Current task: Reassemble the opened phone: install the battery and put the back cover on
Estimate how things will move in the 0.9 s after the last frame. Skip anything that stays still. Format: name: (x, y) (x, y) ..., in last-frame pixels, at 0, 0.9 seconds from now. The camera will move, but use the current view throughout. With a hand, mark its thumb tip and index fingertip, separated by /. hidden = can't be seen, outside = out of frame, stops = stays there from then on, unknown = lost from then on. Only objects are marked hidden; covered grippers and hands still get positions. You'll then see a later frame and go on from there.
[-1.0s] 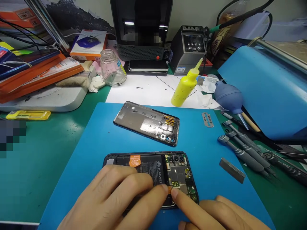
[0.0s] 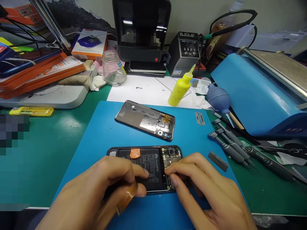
right hand: (174, 172)/(168, 171) (176, 172)/(172, 177)

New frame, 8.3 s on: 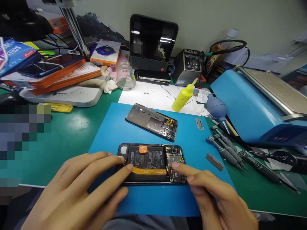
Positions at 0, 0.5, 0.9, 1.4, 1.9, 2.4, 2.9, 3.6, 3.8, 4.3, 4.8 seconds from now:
black phone back cover: (152, 122) (152, 122) (152, 122) (152, 122) (152, 122) (152, 122) (152, 122) (152, 122) (155, 123) (154, 124) (154, 132)
left hand: (118, 182)/(129, 168) (117, 187)/(129, 166) (120, 190)/(132, 170) (122, 182)/(135, 165) (134, 167)/(141, 148) (150, 172)/(149, 145) (164, 189)/(171, 172) (137, 145)/(140, 124) (140, 123)/(144, 109) (145, 120)/(143, 113) (135, 126)/(131, 117)
right hand: (194, 184)/(185, 178) (195, 181)/(186, 177) outside (179, 210)/(174, 191) (151, 201)/(143, 185) outside outside/(155, 216) outside outside/(242, 225) (247, 186)/(217, 164) (233, 208)/(217, 186)

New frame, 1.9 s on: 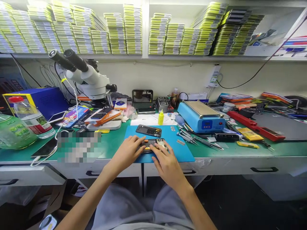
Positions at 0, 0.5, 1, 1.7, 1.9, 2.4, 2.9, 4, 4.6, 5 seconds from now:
black phone back cover: (149, 131) (149, 131) (149, 131) (149, 131) (150, 131) (149, 130) (149, 129) (159, 128) (159, 127) (167, 129)
left hand: (144, 147)/(145, 139) (151, 151)/(149, 140) (158, 154)/(160, 148) (143, 140)/(143, 131) (143, 132)/(144, 125) (145, 128)/(144, 126) (142, 127)/(140, 126) (154, 125)/(155, 124) (154, 123)/(154, 122) (157, 124)/(159, 113)
right hand: (153, 156)/(148, 146) (173, 201)/(169, 187) (170, 219)/(164, 203) (188, 200)/(181, 190) (191, 161)/(186, 154) (183, 139)/(179, 141) (178, 146)/(174, 142) (171, 153)/(163, 144) (175, 152)/(174, 139) (176, 133)/(173, 130)

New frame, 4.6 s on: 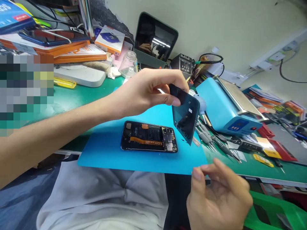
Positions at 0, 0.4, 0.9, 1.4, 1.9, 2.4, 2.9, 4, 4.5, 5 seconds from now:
opened phone body with battery: (149, 137) (149, 137) (148, 136) (149, 147) stops
black phone back cover: (185, 114) (197, 120) (216, 114) (210, 104) (187, 88) (187, 126) (186, 93) (184, 90) (182, 91) (177, 94)
orange flex cable: (146, 142) (146, 142) (146, 141) (157, 150) stops
left hand: (179, 102)/(184, 101) (193, 108)/(201, 82) (141, 144)/(149, 114) (161, 119)/(152, 98) (176, 98)/(170, 101) (181, 98)/(189, 100) (180, 96)/(169, 98) (169, 104)/(168, 104) (166, 105)/(171, 104) (164, 106)/(170, 105)
right hand: (193, 164)/(217, 157) (214, 137)/(212, 130) (222, 123)/(212, 124) (217, 111)/(207, 114) (204, 116)/(199, 113) (204, 125)/(199, 121) (195, 123)/(190, 115) (178, 121)/(175, 115) (173, 120)/(173, 119) (170, 124)/(167, 122)

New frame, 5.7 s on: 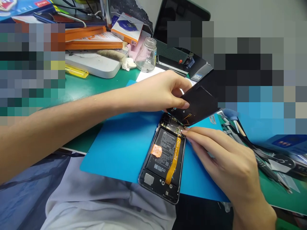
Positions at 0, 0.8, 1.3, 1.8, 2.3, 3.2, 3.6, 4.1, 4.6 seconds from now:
black phone back cover: (197, 100) (196, 101) (195, 104) (196, 101) (219, 96) (208, 127) (184, 147) (172, 157) (167, 156)
left hand: (187, 106)/(194, 107) (185, 106)/(190, 109) (186, 106)/(192, 107) (186, 105)/(193, 106) (191, 110)/(197, 107) (182, 114)/(198, 114) (189, 110)/(189, 112) (177, 123)/(188, 117) (171, 122)/(189, 118)
right hand: (192, 139)/(185, 132) (194, 143)/(184, 135) (191, 150)/(184, 136) (198, 151)/(183, 137) (225, 135)/(228, 115) (226, 140)/(257, 142) (212, 165)/(209, 166) (202, 179)/(187, 169) (195, 185)/(181, 174)

